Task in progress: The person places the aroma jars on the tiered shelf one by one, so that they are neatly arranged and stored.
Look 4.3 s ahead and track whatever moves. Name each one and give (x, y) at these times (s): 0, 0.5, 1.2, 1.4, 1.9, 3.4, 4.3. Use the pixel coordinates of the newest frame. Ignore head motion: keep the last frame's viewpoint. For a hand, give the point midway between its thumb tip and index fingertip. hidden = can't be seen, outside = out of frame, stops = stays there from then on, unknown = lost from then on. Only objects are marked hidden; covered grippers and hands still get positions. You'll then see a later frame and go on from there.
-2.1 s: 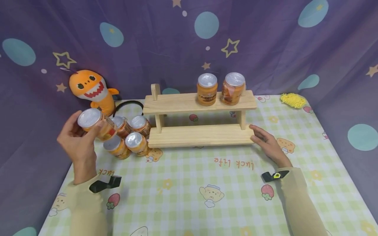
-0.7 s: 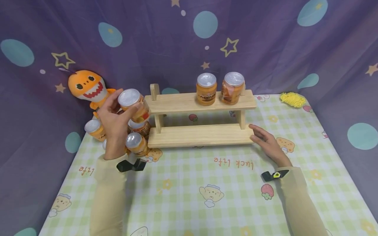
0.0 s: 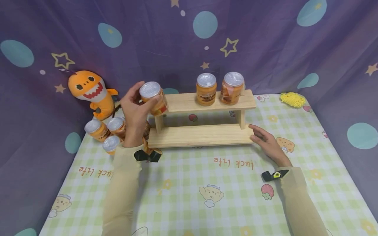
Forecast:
orange aroma jar with silver lid: (154, 98) (166, 95) (179, 93) (181, 92) stops
left hand: (148, 89) (160, 86) (174, 83) (176, 83) (178, 81) (154, 80) (110, 102)

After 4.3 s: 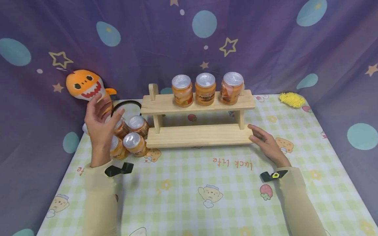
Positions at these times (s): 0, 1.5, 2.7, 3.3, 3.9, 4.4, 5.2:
orange aroma jar with silver lid: (116, 148) (116, 148) (114, 148) (113, 148) (108, 148) (102, 144) (103, 132)
left hand: (108, 101) (102, 142) (108, 142) (108, 142) (101, 142) (95, 138) (97, 124)

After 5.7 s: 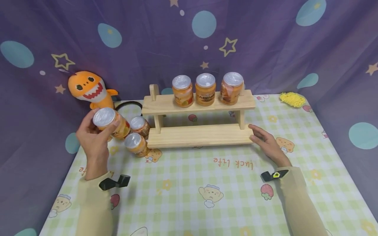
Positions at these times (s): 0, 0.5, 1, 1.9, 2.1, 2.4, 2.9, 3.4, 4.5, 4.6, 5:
orange aroma jar with silver lid: (111, 123) (124, 113) (139, 103) (155, 96) stops
left hand: (105, 114) (119, 103) (135, 94) (153, 87) (153, 87) (154, 86) (152, 85) (142, 84) (111, 118) (111, 121) (115, 133)

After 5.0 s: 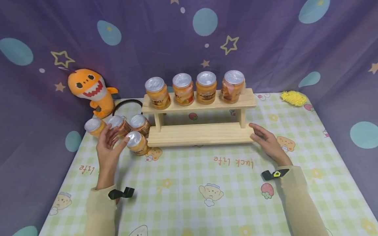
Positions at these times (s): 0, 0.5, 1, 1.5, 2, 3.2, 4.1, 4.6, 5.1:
orange aroma jar with silver lid: (137, 143) (137, 143) (136, 143) (137, 142) (136, 142) (135, 143) (136, 137) (150, 131) (166, 126)
left hand: (115, 131) (123, 137) (129, 137) (131, 137) (132, 138) (130, 139) (129, 131) (145, 125) (162, 121)

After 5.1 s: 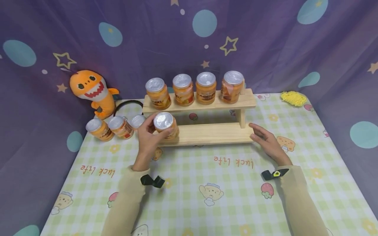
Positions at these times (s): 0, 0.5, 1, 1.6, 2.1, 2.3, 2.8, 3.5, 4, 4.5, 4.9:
orange aroma jar with silver lid: (167, 126) (181, 123) (190, 123) (205, 122) (217, 122) (221, 123) (227, 123) (234, 123) stops
left hand: (162, 121) (177, 118) (187, 117) (203, 116) (215, 116) (220, 117) (228, 118) (235, 119) (236, 118) (227, 118) (213, 120)

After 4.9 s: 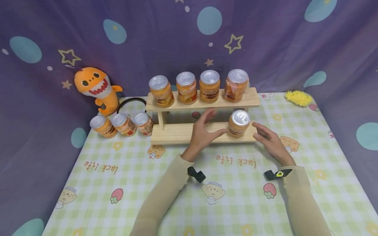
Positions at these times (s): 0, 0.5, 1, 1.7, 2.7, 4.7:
left hand: (217, 119) (198, 120) (179, 121) (155, 122) (120, 119) (97, 120)

